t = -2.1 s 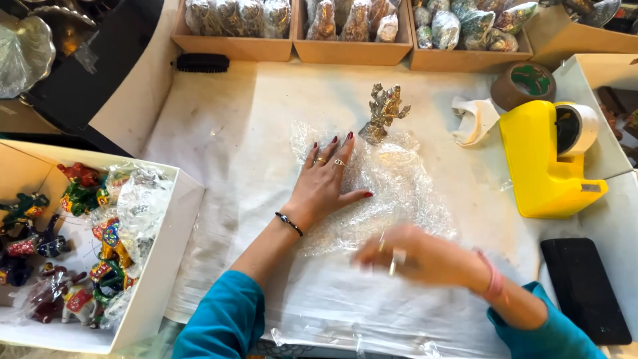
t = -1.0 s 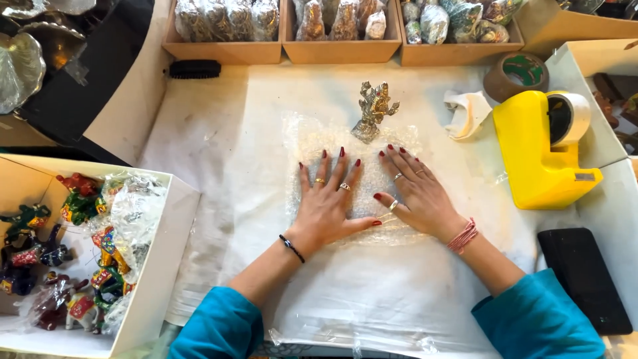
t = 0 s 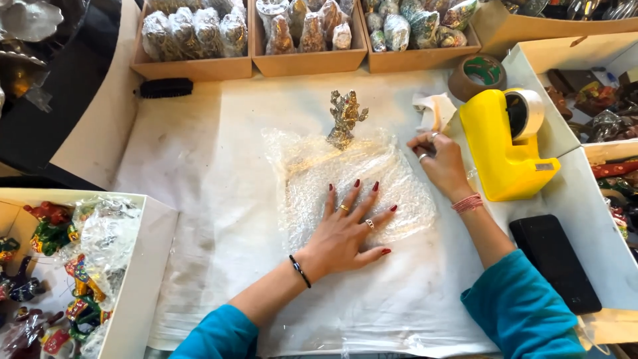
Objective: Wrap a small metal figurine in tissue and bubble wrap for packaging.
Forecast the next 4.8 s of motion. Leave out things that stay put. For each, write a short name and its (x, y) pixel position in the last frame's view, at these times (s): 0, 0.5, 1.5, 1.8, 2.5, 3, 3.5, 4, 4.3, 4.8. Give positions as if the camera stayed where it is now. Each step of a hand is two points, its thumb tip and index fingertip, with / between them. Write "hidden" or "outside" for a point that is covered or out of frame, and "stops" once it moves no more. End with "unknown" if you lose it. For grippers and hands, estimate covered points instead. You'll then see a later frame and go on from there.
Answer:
small metal figurine: (345, 119) (345, 119) (349, 106) (357, 128) (360, 158) (358, 156) (357, 158) (337, 172) stops
clear bubble wrap sheet: (351, 189) (350, 188) (345, 188) (345, 184) (344, 183) (336, 186) (338, 186) (335, 186) (335, 186) (341, 187)
left hand: (387, 251)/(394, 209) (388, 251)/(394, 208) (357, 220)/(333, 161) (354, 219)/(331, 158) (351, 204)/(318, 145) (285, 167)/(259, 156) (291, 187)/(276, 201) (288, 188)/(278, 198) (289, 187)/(277, 196) (357, 235)/(333, 212)
right hand: (413, 151)/(410, 147) (399, 156)/(388, 145) (341, 122)/(346, 97) (362, 141)/(367, 113) (360, 180)/(356, 156) (358, 177)/(354, 161) (359, 177)/(355, 164) (364, 172)/(360, 162) (359, 178)/(353, 168) (364, 184)/(353, 168)

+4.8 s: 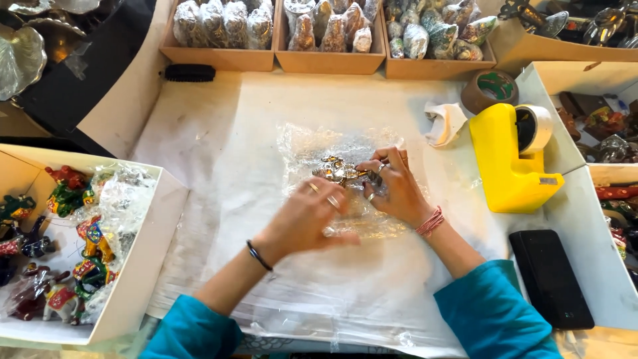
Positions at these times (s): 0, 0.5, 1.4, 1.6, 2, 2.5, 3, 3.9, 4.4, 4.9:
clear bubble wrap sheet: (346, 182) (350, 178) (345, 169) (343, 171) (335, 170) (338, 165) (346, 168) (339, 166) stops
left hand: (357, 229)/(336, 205) (342, 216)/(342, 207) (335, 169)/(326, 166) (333, 165)/(327, 163) (308, 144)/(299, 140) (371, 208)/(364, 170) (370, 210)/(365, 169) (367, 204)/(378, 171) (369, 207)/(365, 170) (368, 209)/(366, 173)
right hand: (368, 183)/(360, 165) (387, 175)/(363, 169) (380, 165)/(378, 160) (381, 160)/(380, 160) (384, 166)/(370, 160) (388, 167)/(379, 166) (418, 144)/(423, 140) (387, 187)/(385, 172) (396, 118)/(395, 116) (352, 152)/(350, 147)

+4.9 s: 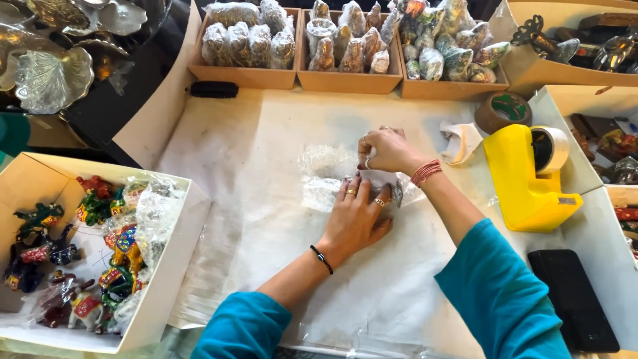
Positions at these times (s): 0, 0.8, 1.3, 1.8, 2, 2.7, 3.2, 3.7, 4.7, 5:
small metal figurine: (369, 188) (372, 188) (373, 192) (377, 190) (377, 191) (378, 190) (369, 196) (367, 202) hidden hidden
clear bubble wrap sheet: (357, 177) (360, 172) (361, 177) (365, 175) (366, 178) (365, 174) (369, 186) (374, 197) (370, 190) (361, 187)
left hand: (388, 221)/(387, 186) (389, 221)/(379, 185) (387, 219)/(388, 180) (386, 218)/(385, 184) (386, 220)/(384, 189) (380, 207)/(378, 187) (365, 202)/(363, 185) (338, 198)/(338, 195) (368, 206)/(375, 180) (364, 203)/(374, 180)
right hand: (370, 165)/(368, 160) (390, 171)/(389, 164) (406, 175)/(396, 180) (418, 183)/(421, 183) (425, 164)/(432, 164) (385, 162)/(389, 156) (386, 211)/(385, 196) (396, 208)/(384, 189) (395, 205)/(388, 190) (428, 191)/(420, 182)

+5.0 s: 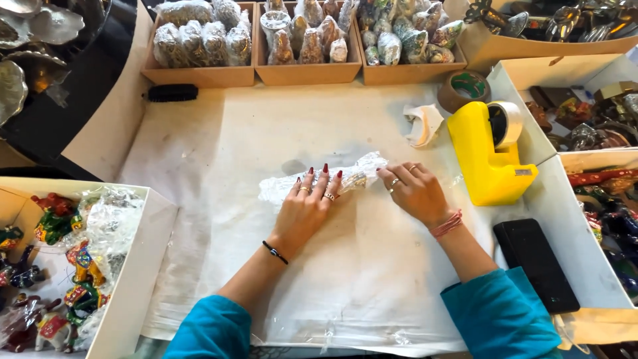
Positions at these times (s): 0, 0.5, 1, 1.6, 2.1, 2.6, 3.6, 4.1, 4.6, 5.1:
clear bubble wrap sheet: (325, 181) (323, 182) (329, 183) (328, 179) (330, 174) (340, 166) (366, 159) (365, 159) (362, 158) (360, 161)
left hand: (329, 197)/(336, 173) (329, 194)/(335, 176) (330, 195)/(332, 175) (323, 192)/(323, 176) (321, 189)/(312, 173) (339, 178)/(337, 154) (352, 140)/(348, 114) (349, 133)/(351, 114) (325, 131)/(333, 123) (340, 145)/(334, 138)
right hand: (389, 179)/(380, 170) (394, 190)/(381, 181) (356, 199)/(349, 181) (352, 149)/(346, 152) (329, 176)/(327, 161) (346, 173)/(349, 153) (368, 163)/(369, 140) (369, 168)/(368, 147) (369, 168)/(372, 152) (365, 172)/(370, 155)

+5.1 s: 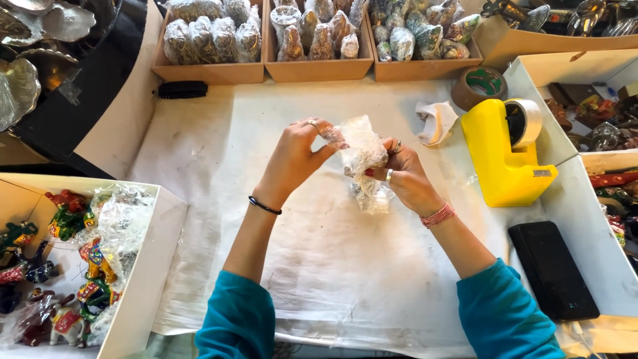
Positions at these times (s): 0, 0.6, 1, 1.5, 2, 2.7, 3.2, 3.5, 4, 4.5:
clear bubble wrap sheet: (364, 161) (368, 158) (370, 154) (362, 154) (368, 161) (364, 170) (359, 168) (366, 174) stops
left hand: (343, 145)/(337, 137) (346, 142)/(340, 118) (351, 153)/(332, 108) (362, 150)/(370, 153) (365, 153)/(364, 167) (366, 154)/(375, 132) (361, 150)/(372, 130) (356, 159)/(373, 134) (354, 172)/(377, 165) (353, 173)/(377, 161)
right hand: (369, 172)/(375, 154) (376, 167)/(377, 150) (379, 164)/(380, 145) (372, 170)/(376, 148) (387, 148)/(393, 141) (380, 161)/(383, 154) (368, 176)/(361, 163) (372, 159)/(396, 142) (375, 169)/(374, 146) (371, 169)/(384, 138)

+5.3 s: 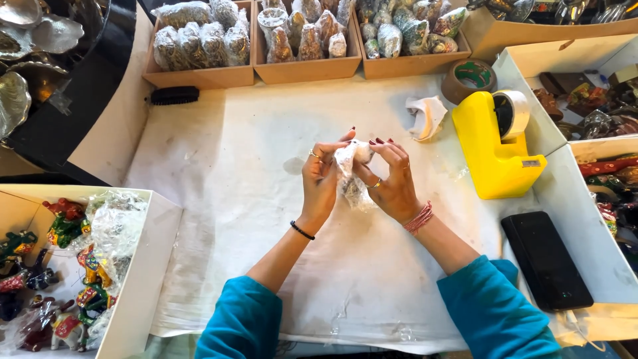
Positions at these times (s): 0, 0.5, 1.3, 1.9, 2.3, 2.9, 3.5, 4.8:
clear bubble wrap sheet: (352, 172) (354, 173) (360, 170) (361, 172) (372, 170) (360, 173) (360, 173) (350, 154)
left hand: (344, 156)/(345, 150) (336, 166)/(365, 151) (350, 173)/(351, 131) (353, 161)/(338, 156) (357, 173)/(354, 163) (354, 163)/(357, 139) (360, 163)/(358, 142) (349, 154)/(354, 136)
right hand: (366, 168)/(351, 163) (362, 179)/(363, 175) (375, 158)/(374, 147) (370, 171)/(376, 135) (389, 153)/(384, 141) (375, 168)/(368, 155) (372, 174)/(373, 160) (362, 186)/(351, 167)

